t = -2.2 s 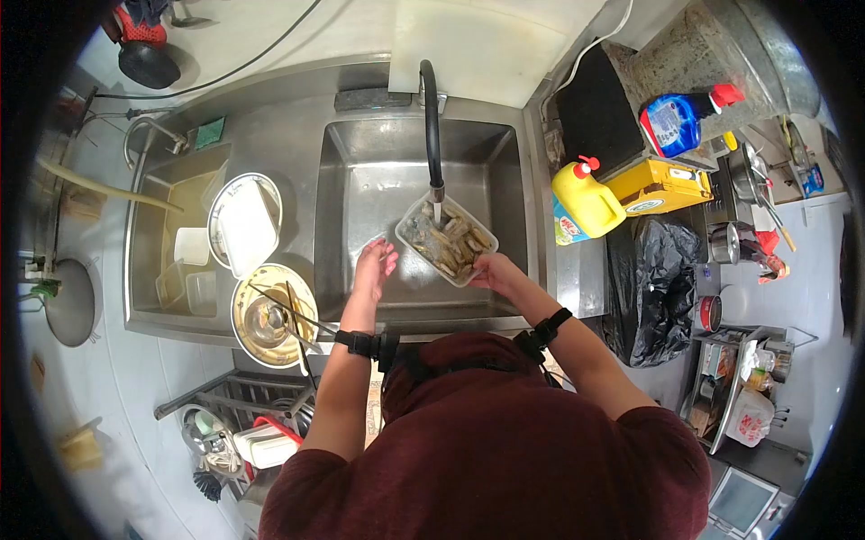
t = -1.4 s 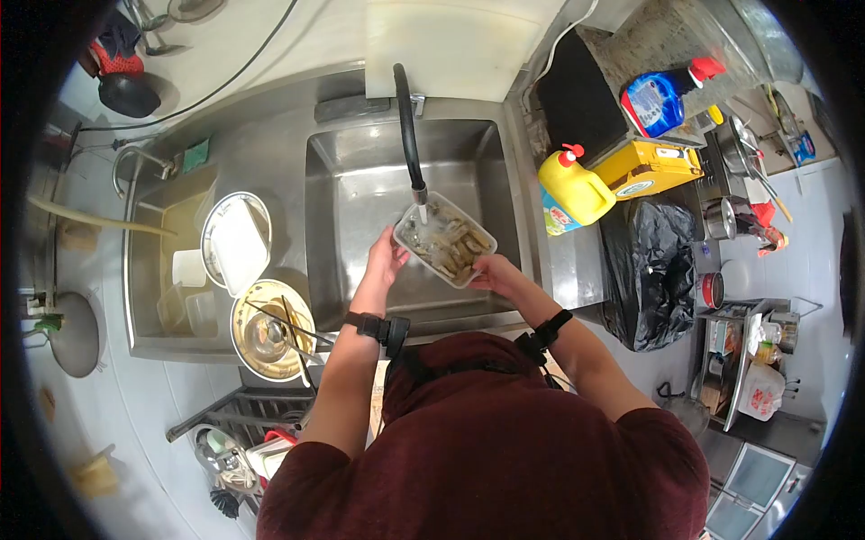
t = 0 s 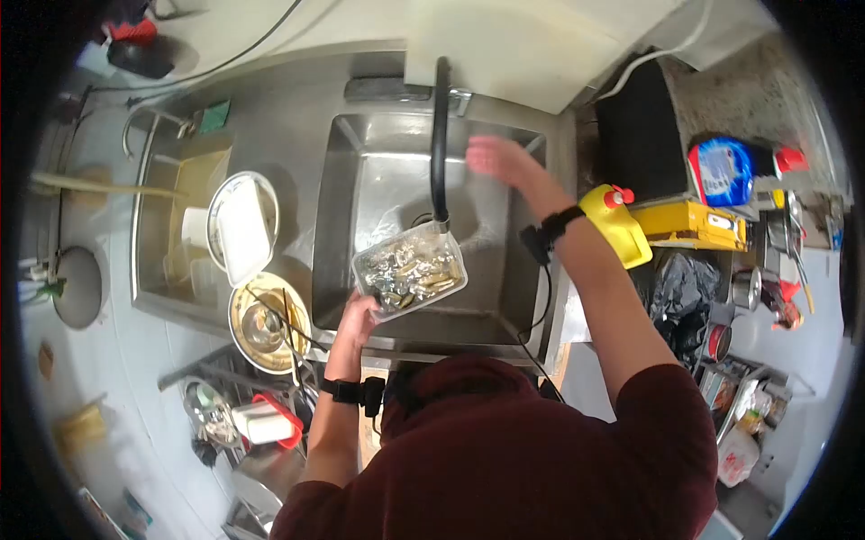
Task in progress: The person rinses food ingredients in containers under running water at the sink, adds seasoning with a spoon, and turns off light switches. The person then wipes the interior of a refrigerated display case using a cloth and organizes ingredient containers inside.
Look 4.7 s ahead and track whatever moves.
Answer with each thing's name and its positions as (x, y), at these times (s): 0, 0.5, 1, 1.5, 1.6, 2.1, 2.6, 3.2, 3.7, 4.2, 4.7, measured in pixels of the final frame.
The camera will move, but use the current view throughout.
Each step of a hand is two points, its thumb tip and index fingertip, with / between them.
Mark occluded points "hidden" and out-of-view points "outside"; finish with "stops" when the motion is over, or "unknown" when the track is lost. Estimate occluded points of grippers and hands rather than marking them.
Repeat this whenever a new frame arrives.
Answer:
clear plastic container of razor clams: (409, 271) (385, 279) (374, 288) (410, 299) (419, 296) (465, 291) (521, 289) (553, 286) (550, 280) (475, 259) (473, 236)
left hand: (376, 305)/(382, 279) (356, 325)/(357, 302) (345, 331)/(344, 308) (360, 295)/(370, 290) (360, 284)/(374, 281) (454, 295)/(437, 258) (541, 280)/(510, 244) (571, 270)/(554, 237) (564, 263)/(559, 247) (425, 230)/(431, 214) (467, 98)/(469, 84)
right hand: (485, 138)/(473, 141) (500, 68)/(479, 67) (450, 270)/(449, 255) (455, 307)/(448, 295) (463, 309)/(456, 296) (500, 315)/(499, 298) (529, 326)/(545, 317) (542, 338)/(570, 336) (520, 336)/(562, 320) (509, 276)/(501, 276) (514, 252)/(501, 246)

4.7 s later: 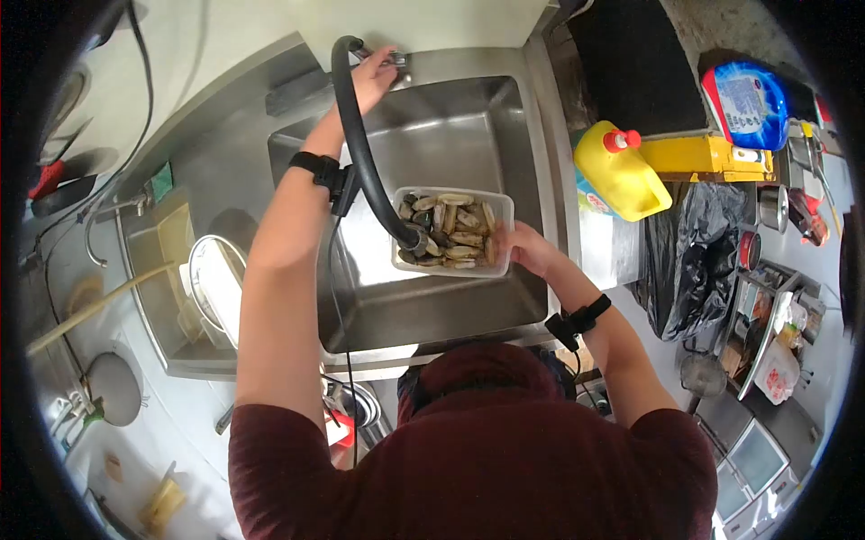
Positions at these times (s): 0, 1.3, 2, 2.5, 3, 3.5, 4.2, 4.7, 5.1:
clear plastic container of razor clams: (453, 232) (423, 281) (433, 271) (420, 263) (407, 294) (389, 446) outside outside outside
chrome faucet handle: (396, 61) (386, 81) (386, 81) (386, 84) (385, 90) hidden hidden hidden hidden
left hand: (395, 71)/(394, 50) (398, 310)/(393, 284) (417, 313)/(408, 291) (422, 305)/(414, 289) (416, 314)/(403, 293) (406, 417)/(398, 405) outside outside outside
right hand: (504, 242)/(488, 232) (475, 213)/(467, 201) (403, 84)/(394, 87) (409, 73)/(396, 83) (401, 64)/(390, 71) (432, 30)/(402, 37) (305, 509)/(302, 500) outside outside

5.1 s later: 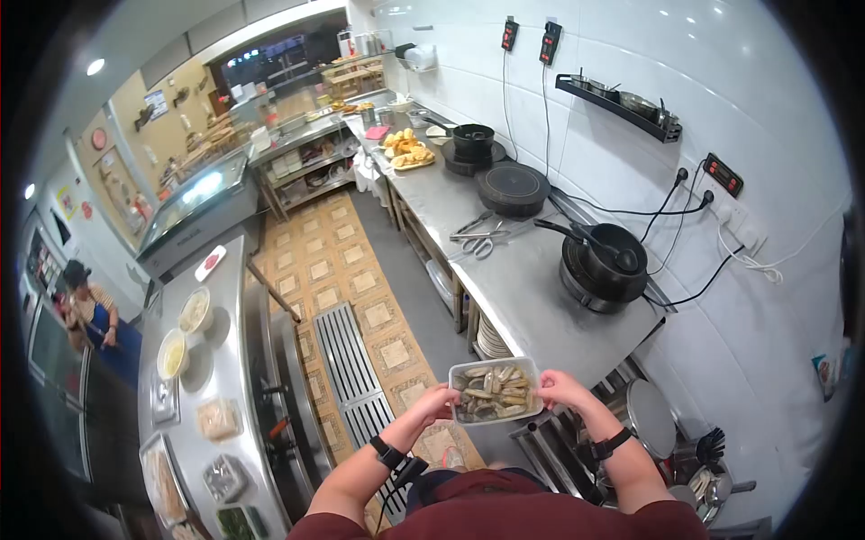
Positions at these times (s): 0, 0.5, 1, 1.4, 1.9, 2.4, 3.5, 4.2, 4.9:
clear plastic container of razor clams: (495, 390) (517, 304) (536, 292) stops
small steel seasoning cup with white powder and spoon: (578, 84) (578, 84) (578, 84) (583, 78) (549, 81) (581, 72) (580, 81) stops
small steel seasoning cup: (603, 92) (603, 92) (603, 92) (603, 92) (603, 92) (603, 92) (573, 113) (512, 184) (523, 222)
small metal spoon: hidden hidden (617, 92) (617, 92) (617, 92) (617, 92) (567, 119) (515, 178) (524, 209)
left hand: (459, 397)/(464, 390) (485, 247)/(485, 246) (562, 80)/(559, 66) (582, 84)/(583, 63) (546, 87)/(547, 58) (583, 77)/(576, 56) (569, 119)/(569, 87) (509, 191)/(508, 156) (515, 227)/(527, 196)
right hand: (536, 391)/(540, 392) (540, 321)/(543, 321) (544, 309)/(547, 311) (542, 310)/(544, 315) (551, 280)/(554, 284) (549, 284)/(551, 287) (535, 196)/(563, 190) (507, 185)/(509, 174) (539, 208)/(530, 212)

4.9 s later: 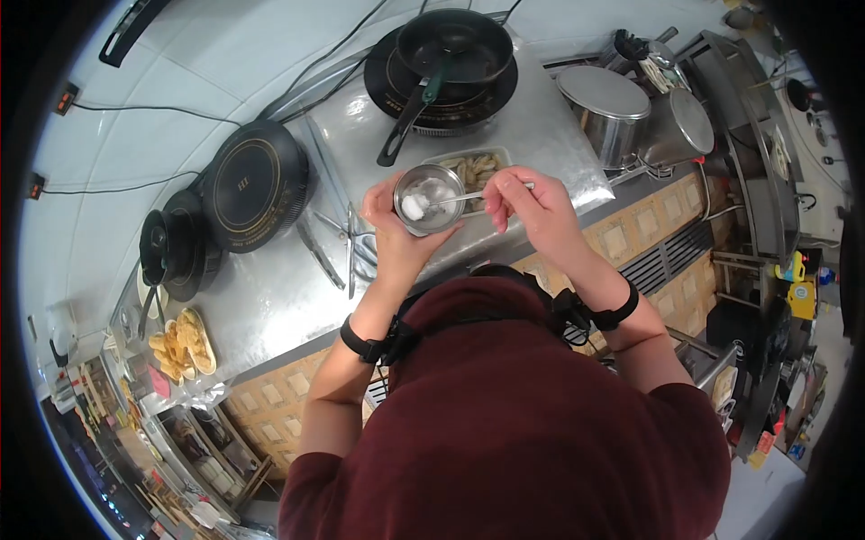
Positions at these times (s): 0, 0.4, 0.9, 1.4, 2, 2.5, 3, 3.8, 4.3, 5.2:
small steel seasoning cup: (428, 198) (418, 223) (415, 226) (414, 231) (414, 229) (261, 46) hidden hidden hidden hidden
small metal spoon: (449, 201) (493, 184) (442, 214) (470, 210) (446, 200) (253, 35) hidden hidden hidden hidden
left hand: (453, 222)/(397, 181) (443, 249)/(386, 199) (436, 248)/(385, 204) (433, 255)/(383, 208) (430, 258)/(385, 197) (283, 57)/(205, 26) unknown
right hand: (504, 178)/(489, 197) (527, 174)/(520, 183) (469, 224)/(464, 222) (511, 191)/(497, 204) (486, 196)/(478, 205) (448, 155)/(429, 106) (521, 187)/(508, 177) (329, 373)/(323, 366) (262, 505)/(263, 498) outside

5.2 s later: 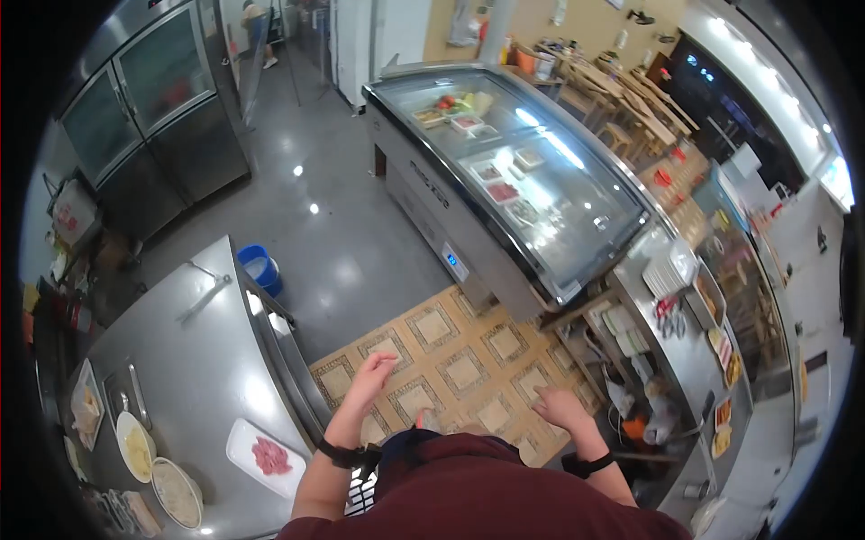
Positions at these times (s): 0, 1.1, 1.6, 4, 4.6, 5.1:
metal-framed glass door: (495, 32) (495, 32) (390, 14) (508, 20) hidden hidden
left hand: (394, 362)/(398, 359) (262, 183)/(262, 184) (265, 114)/(266, 116) (518, 57)/(516, 58) (623, 117)/(624, 120) (643, 138)/(641, 138)
right hand: (536, 407)/(540, 392) (379, 30)/(379, 37) (394, 9)/(396, 9) (513, 19)/(516, 26) (514, 58)/(513, 61) (616, 146)/(614, 149)

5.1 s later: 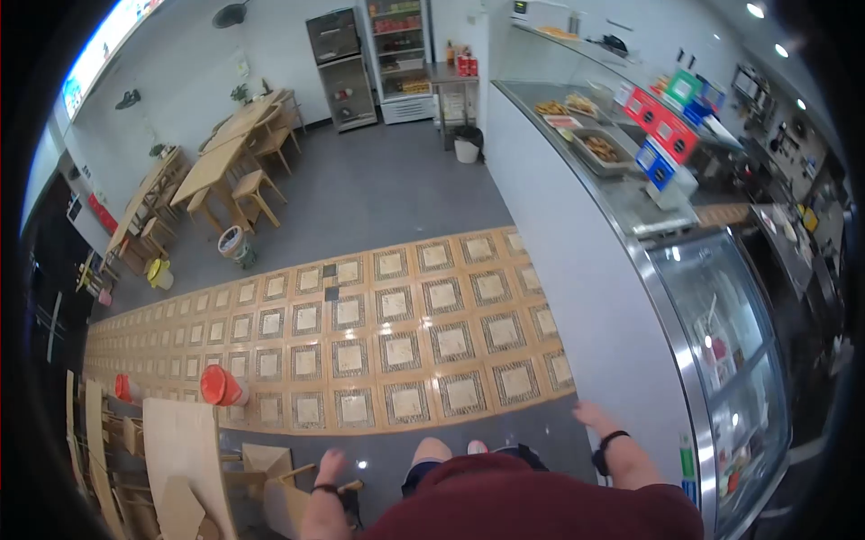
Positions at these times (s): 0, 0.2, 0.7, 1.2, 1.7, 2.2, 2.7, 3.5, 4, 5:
left hand: (344, 455)/(344, 459) (321, 438)/(318, 437) (342, 220)/(343, 221) (367, 156)/(367, 158) (436, 49)/(435, 45) (475, 17)/(473, 11) (472, 15)/(471, 8) (463, 13)/(462, 10) (457, 31)/(461, 27) (469, 94)/(473, 99)
right hand: (575, 413)/(575, 412) (458, 331)/(457, 330) (501, 279)/(504, 285) (469, 156)/(472, 163) (472, 145)/(474, 149) (477, 112)/(479, 117) (460, 120)/(462, 125) (476, 85)/(478, 88) (517, 7)/outside (451, 109)/(454, 115)

